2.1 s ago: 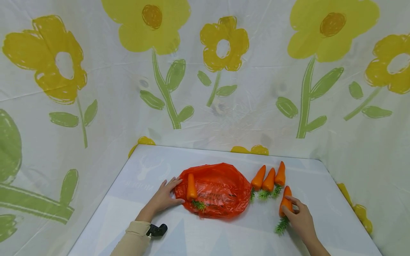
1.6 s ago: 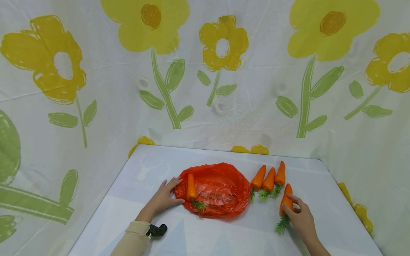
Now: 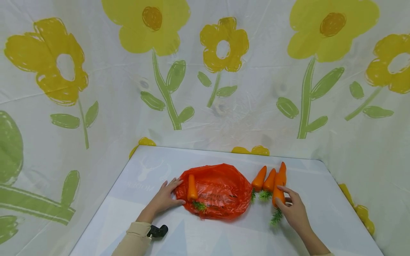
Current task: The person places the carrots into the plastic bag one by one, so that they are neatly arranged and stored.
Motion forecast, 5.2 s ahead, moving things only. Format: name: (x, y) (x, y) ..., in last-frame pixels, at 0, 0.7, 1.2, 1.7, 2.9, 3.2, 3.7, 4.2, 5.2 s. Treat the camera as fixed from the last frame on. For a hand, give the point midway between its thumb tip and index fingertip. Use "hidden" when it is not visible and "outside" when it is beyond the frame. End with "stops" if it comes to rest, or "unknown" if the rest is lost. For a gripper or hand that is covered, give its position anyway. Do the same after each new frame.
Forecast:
orange toy carrot with green leaves: (279, 192) (271, 190) (266, 191) (263, 190) (256, 188) (254, 188) (251, 187) (248, 188) (243, 189)
right hand: (276, 192) (269, 190) (263, 190) (260, 190) (253, 189) (251, 190) (249, 190) (246, 191) (240, 192)

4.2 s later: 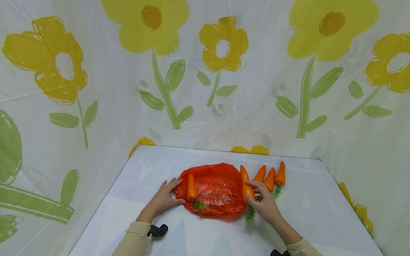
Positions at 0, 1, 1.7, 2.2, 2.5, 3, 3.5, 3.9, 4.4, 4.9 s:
orange toy carrot with green leaves: (247, 187) (243, 188) (239, 188) (236, 188) (234, 189) (231, 190) (226, 191) (224, 191) (219, 190) (216, 189)
right hand: (245, 190) (240, 191) (236, 192) (234, 192) (232, 192) (228, 193) (223, 193) (220, 193) (215, 192) (212, 190)

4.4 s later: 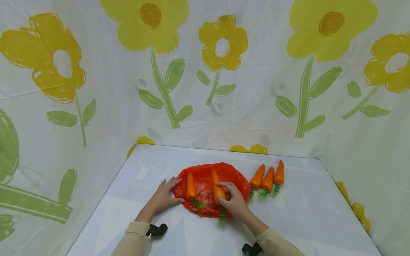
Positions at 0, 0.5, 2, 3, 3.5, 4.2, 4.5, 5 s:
orange toy carrot with green leaves: (218, 189) (215, 188) (206, 187) (202, 187) stops
right hand: (214, 191) (211, 189) (202, 188) (197, 188) stops

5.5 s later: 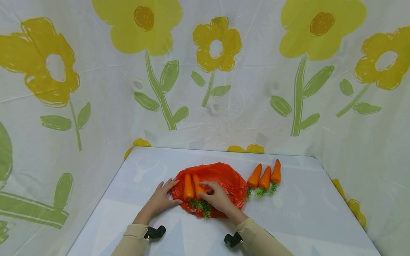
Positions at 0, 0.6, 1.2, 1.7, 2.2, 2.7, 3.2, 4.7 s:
right hand: (197, 189) (200, 189) (204, 190) (206, 191) (210, 190) (214, 191) (218, 189) (227, 188)

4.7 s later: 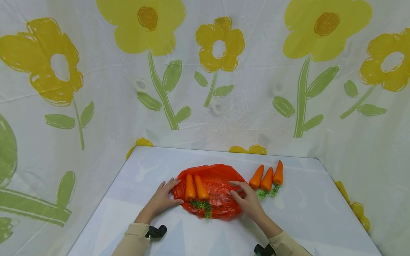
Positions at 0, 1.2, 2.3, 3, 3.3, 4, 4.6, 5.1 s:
right hand: (229, 188) (238, 187) (246, 185) (253, 184) (256, 184) (264, 183) (271, 182) (276, 181)

